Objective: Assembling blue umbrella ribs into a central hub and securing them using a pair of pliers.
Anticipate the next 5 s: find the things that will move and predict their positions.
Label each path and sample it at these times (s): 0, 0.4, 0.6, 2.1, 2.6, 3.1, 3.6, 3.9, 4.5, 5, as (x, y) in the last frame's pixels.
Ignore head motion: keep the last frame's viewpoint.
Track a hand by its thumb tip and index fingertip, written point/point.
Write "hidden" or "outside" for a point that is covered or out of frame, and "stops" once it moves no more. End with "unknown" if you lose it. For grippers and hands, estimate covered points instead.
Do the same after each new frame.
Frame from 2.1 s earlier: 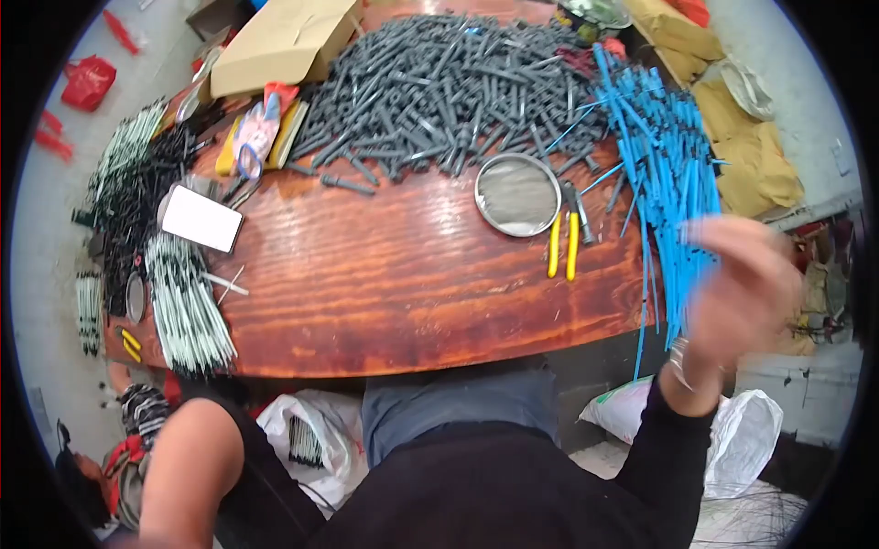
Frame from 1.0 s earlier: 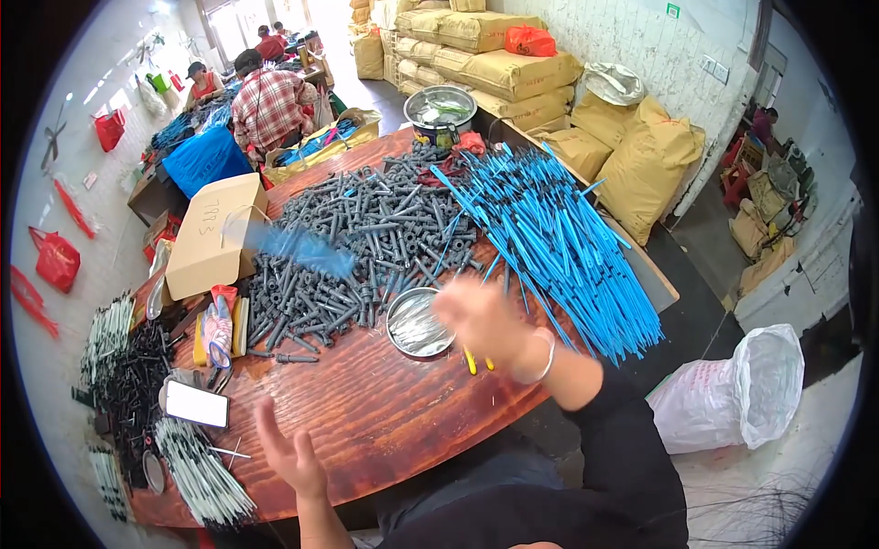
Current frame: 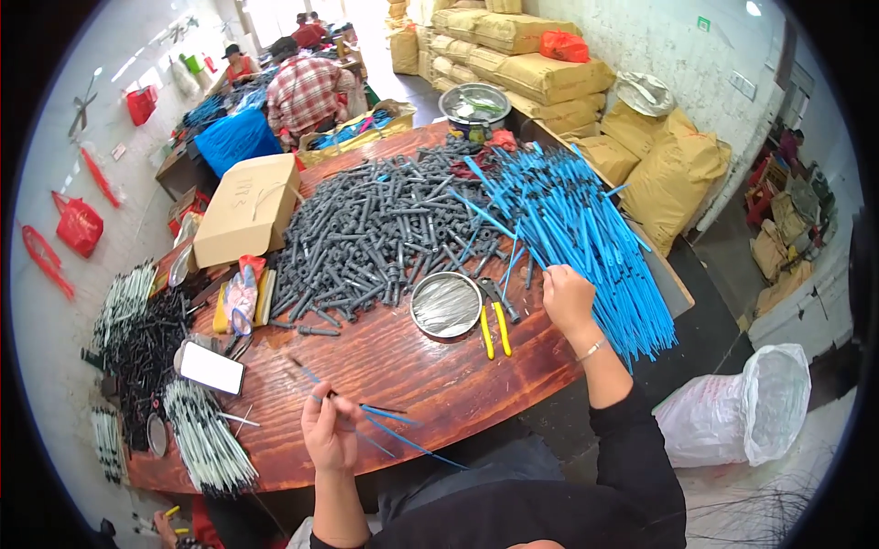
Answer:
bundle of blue umbrella ribs: (360, 410) (397, 394) (408, 402) (351, 405) (374, 391) (341, 427) (365, 397) (364, 408) (348, 419) (339, 421)
left hand: (323, 400)/(327, 382) (354, 371)/(358, 355) (365, 371)/(366, 360) (312, 375)/(316, 362) (341, 370)/(347, 361) (317, 401)/(317, 394) (339, 363)/(336, 355) (323, 397)/(325, 387) (316, 400)/(319, 391) (309, 380)/(313, 372)
right hand: (549, 279)/(551, 281) (449, 413)/(444, 418) (452, 418)/(449, 421) (506, 249)/(507, 250) (444, 358)/(445, 361) (531, 220)/(540, 219) (435, 369)/(434, 357) (492, 262)/(495, 264) (517, 181)/(525, 178) (449, 245)/(436, 253)

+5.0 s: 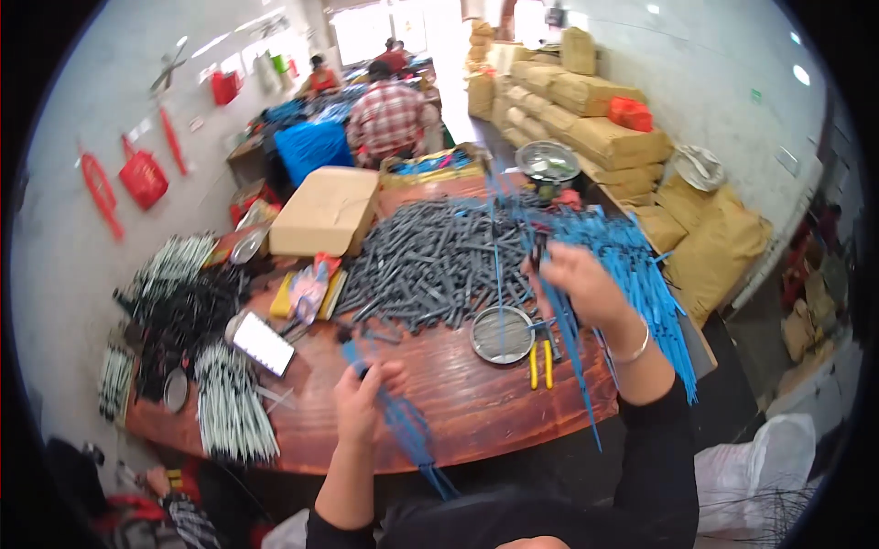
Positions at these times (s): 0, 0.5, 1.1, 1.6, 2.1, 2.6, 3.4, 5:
bundle of blue umbrella ribs: (394, 409) (421, 402) (423, 399) (390, 397) (421, 408) (408, 402) (425, 416) (467, 454)
left hand: (376, 366)/(380, 360) (403, 359)/(405, 354) (415, 357)/(416, 351) (360, 359)/(362, 348) (400, 377)/(396, 365) (387, 373)/(388, 364) (403, 376)/(401, 369) (468, 462)/(471, 427)
right hand: (536, 269)/(523, 275) (448, 383)/(443, 383) (521, 300)/(518, 309) (515, 345)/(511, 354) (467, 426)/(461, 410) (601, 323)/(603, 327) (464, 425)/(460, 428) (469, 485)/(458, 470)

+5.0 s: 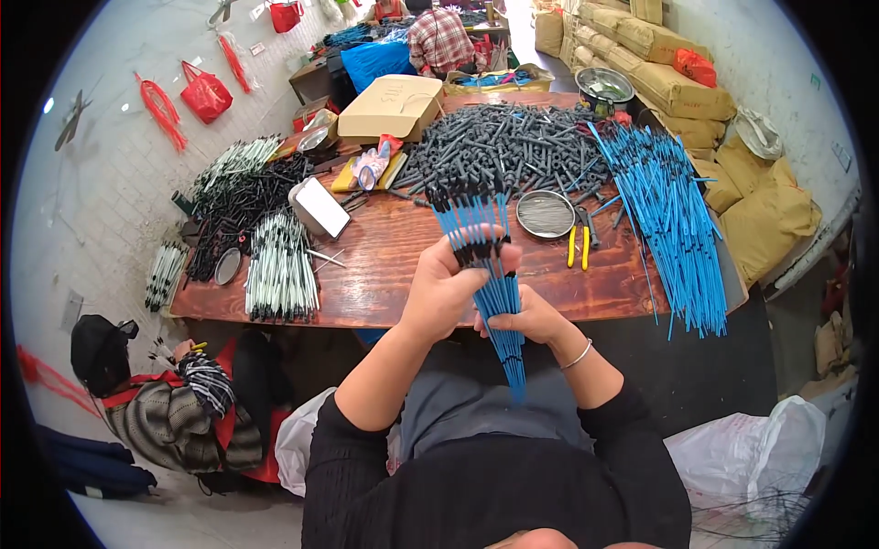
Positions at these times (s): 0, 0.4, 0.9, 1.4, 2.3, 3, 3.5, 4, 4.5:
bundle of blue umbrella ribs: (490, 281) (497, 393) (487, 343) (491, 347) (495, 318) (487, 316) (488, 316) (491, 316) (491, 309)
thin metal wire: hidden hidden hidden hidden (542, 299) (508, 292) (504, 293) (501, 295) (496, 297)
left hand: (488, 272)/(494, 237) (507, 415)/(519, 410) (497, 351)/(501, 349) (503, 357)/(509, 352) (497, 329)/(506, 320) (496, 330)/(506, 321) (498, 328)/(507, 321) (499, 328)/(509, 319) (492, 314)/(508, 314)
right hand: (488, 329)/(481, 315) (489, 373)/(484, 353) (544, 310)/(546, 311) (554, 225)/(557, 226) (551, 293)/(547, 289) (531, 299)/(520, 287) (528, 298)/(515, 285) (523, 297)/(509, 286) (516, 300)/(506, 289)

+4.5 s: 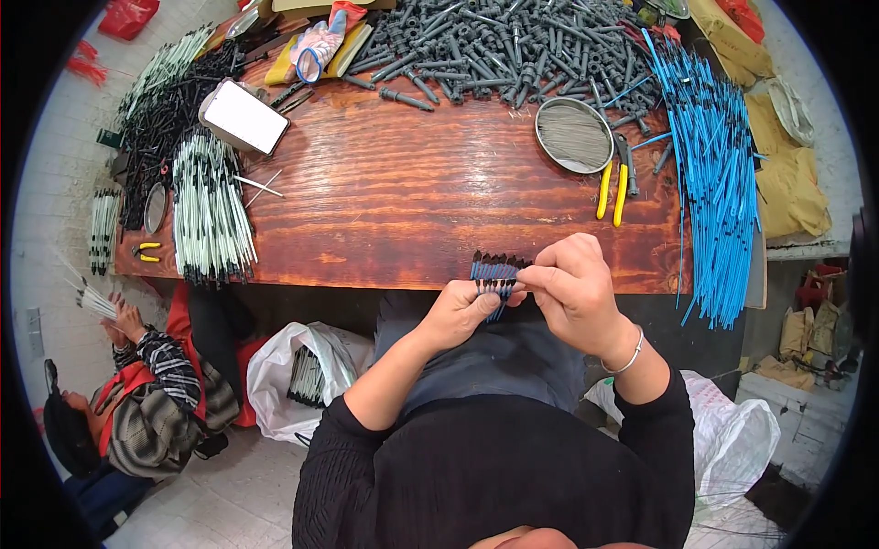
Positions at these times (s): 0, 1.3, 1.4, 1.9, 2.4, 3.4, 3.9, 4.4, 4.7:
left hand: (499, 295)/(519, 287) (495, 287)/(522, 291) (496, 288)/(522, 292) (494, 286)/(523, 294) (470, 278)/(521, 286) unknown

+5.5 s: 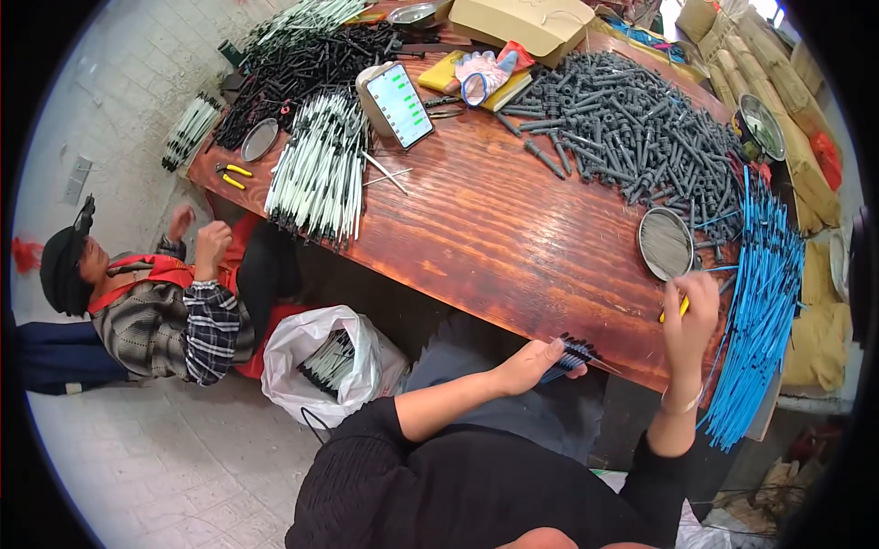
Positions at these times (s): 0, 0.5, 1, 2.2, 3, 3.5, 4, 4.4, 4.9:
bundle of blue umbrella ribs: (569, 355) (533, 351) (519, 344) (559, 359) (553, 354) stops
thin metal wire: (593, 362) (551, 365) (535, 363) (581, 369) (578, 369) (578, 366) stops
thin metal wire: hidden hidden hidden hidden (672, 251) (607, 355) stops
left hand: (560, 341)/(583, 366) (513, 342)/(546, 362) (506, 339)/(539, 360) (550, 353)/(569, 367) (541, 341)/(559, 363) (546, 334)/(568, 358) stops
right hand: (667, 289)/(672, 287) (467, 191)/(462, 155) (419, 146)/(427, 117) (662, 259)/(663, 261) (673, 257)/(675, 260) (630, 380)/(609, 354) stops

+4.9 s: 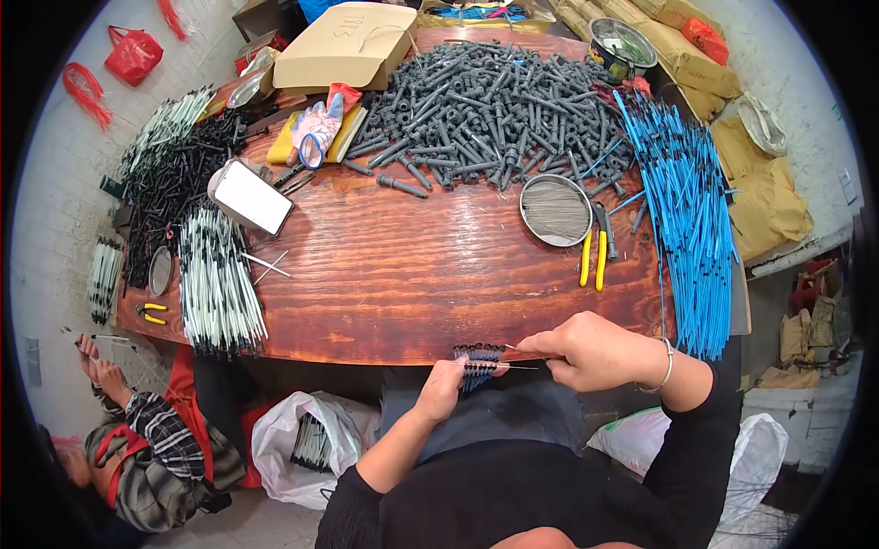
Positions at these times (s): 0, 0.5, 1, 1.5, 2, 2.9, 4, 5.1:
thin metal wire: (526, 350) (517, 350) (507, 350) (506, 351) (489, 348) (488, 347) (491, 343) (473, 343)
left hand: (465, 357)/(499, 362) (467, 356)/(500, 364) (465, 354)/(499, 367) (464, 358)/(499, 365) (465, 358)/(498, 363) (468, 356)/(501, 364) (446, 350)/(494, 360) (458, 351)/(501, 360)
right hand: (559, 366)/(524, 350) (555, 359)/(529, 352) (538, 355)/(521, 352) (534, 355)/(523, 350) (525, 353)/(492, 342) (530, 348)/(488, 340) (533, 341)/(525, 336) (523, 334)/(521, 330)

